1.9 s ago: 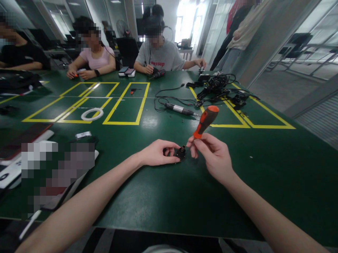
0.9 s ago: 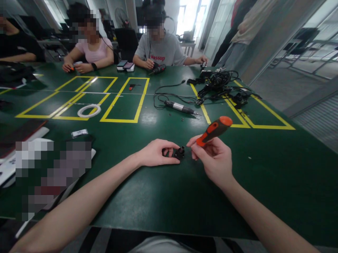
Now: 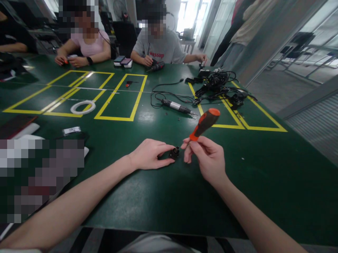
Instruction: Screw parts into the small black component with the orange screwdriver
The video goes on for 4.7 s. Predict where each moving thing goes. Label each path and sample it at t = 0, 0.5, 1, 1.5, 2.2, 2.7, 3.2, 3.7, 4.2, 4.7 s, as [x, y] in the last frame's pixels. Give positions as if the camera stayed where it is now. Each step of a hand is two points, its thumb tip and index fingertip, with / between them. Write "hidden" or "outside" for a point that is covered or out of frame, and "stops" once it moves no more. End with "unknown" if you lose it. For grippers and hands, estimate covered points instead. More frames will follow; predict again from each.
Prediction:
orange and black screwdriver: [201, 127] [202, 126] [203, 129] [211, 129] [205, 130] [197, 129] [199, 130] [202, 130] [203, 132] [204, 129]
right hand: [167, 142]/[162, 145] [166, 142]/[164, 145] [167, 143]/[166, 146] [167, 141]/[172, 144] [162, 146]/[164, 149] [160, 146]/[161, 146] [161, 145]/[165, 147] [164, 144]/[168, 147] [165, 145]/[168, 148] [164, 145]/[165, 143]

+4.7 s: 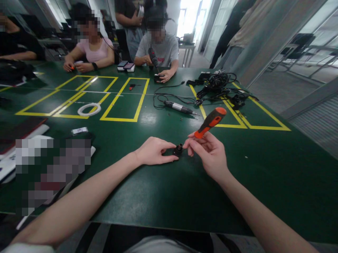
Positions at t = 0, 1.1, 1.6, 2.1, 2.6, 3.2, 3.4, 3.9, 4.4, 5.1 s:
orange and black screwdriver: [205, 126] [204, 126] [200, 126] [203, 126] [198, 128] [199, 126] [198, 130] [201, 133] [201, 131] [202, 127]
right hand: [167, 142]/[168, 142] [168, 142]/[166, 142] [169, 142]/[165, 141] [169, 140]/[162, 140] [167, 142]/[162, 143] [167, 141]/[161, 143] [165, 143]/[166, 144] [162, 145]/[165, 146] [164, 144]/[165, 143] [167, 141]/[167, 142]

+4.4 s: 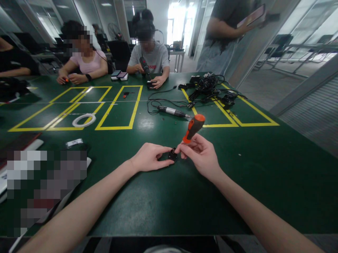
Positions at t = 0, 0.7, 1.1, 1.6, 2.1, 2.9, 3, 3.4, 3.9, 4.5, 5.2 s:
left hand: [151, 165]/[151, 157] [151, 169]/[150, 160] [147, 169]/[150, 159] [148, 167]/[149, 159] [147, 166]/[145, 166] [145, 163]/[144, 164] stops
right hand: [158, 147]/[159, 146] [160, 144]/[161, 146] [161, 144]/[162, 142] [162, 145]/[160, 148] [157, 146]/[160, 150] [158, 146]/[154, 155] [157, 147]/[155, 154] [154, 151]/[161, 150] [154, 150]/[161, 152] [155, 151]/[157, 153] [156, 151]/[157, 154]

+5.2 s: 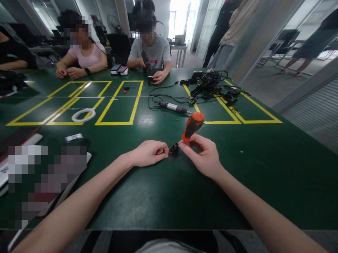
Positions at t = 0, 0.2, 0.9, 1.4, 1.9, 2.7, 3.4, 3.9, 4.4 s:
orange and black screwdriver: [190, 131] [189, 136] [189, 132] [189, 129] [189, 125] [191, 125] [198, 126] [199, 123] [198, 121]
left hand: [144, 159]/[144, 160] [145, 159]/[144, 160] [146, 158]/[145, 159] [147, 159]/[145, 160] [147, 159]/[146, 160] [146, 158]/[145, 160] [149, 161]/[151, 154] stops
right hand: [157, 147]/[159, 150] [157, 148]/[159, 152] [157, 148]/[159, 148] [157, 147]/[159, 150] [157, 147]/[160, 145] [158, 145]/[162, 143] [162, 141]/[165, 142] [163, 140]/[165, 143] [162, 141]/[160, 143]

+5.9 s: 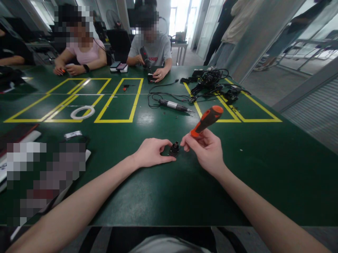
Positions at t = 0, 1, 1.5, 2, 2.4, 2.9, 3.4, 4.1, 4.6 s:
orange and black screwdriver: [202, 124] [196, 122] [196, 125] [197, 126] [197, 120] [192, 123] stops
left hand: [154, 162]/[148, 154] [155, 160]/[152, 152] [157, 163]/[150, 156] [156, 161]/[151, 155] [155, 163]/[157, 142] [155, 160]/[158, 140] [155, 160]/[158, 142] [155, 160]/[159, 140] [154, 159]/[159, 143]
right hand: [162, 139]/[166, 141] [163, 138]/[163, 143] [159, 143]/[164, 145] [158, 143]/[165, 147] [163, 139]/[164, 138] [161, 140]/[161, 142] [160, 142]/[163, 144] [161, 141]/[157, 147] [162, 140]/[162, 143]

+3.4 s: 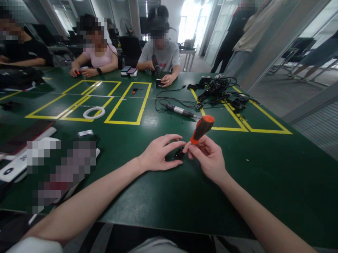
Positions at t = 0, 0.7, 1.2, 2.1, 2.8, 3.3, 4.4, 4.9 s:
orange and black screwdriver: [199, 132] [199, 132] [198, 131] [198, 141] [202, 127] [197, 132] [201, 128] [202, 131]
left hand: [160, 164]/[164, 147] [160, 165]/[165, 145] [159, 164]/[165, 148] [160, 165]/[158, 159] [160, 163]/[154, 157] [156, 161]/[154, 156] [155, 162]/[158, 154] [155, 152]/[160, 153]
right hand: [167, 148]/[169, 149] [168, 147]/[163, 152] [169, 145]/[167, 149] [166, 154]/[167, 153] [169, 145]/[166, 144] [167, 146]/[164, 149] [171, 142]/[169, 145] [167, 144]/[169, 148]

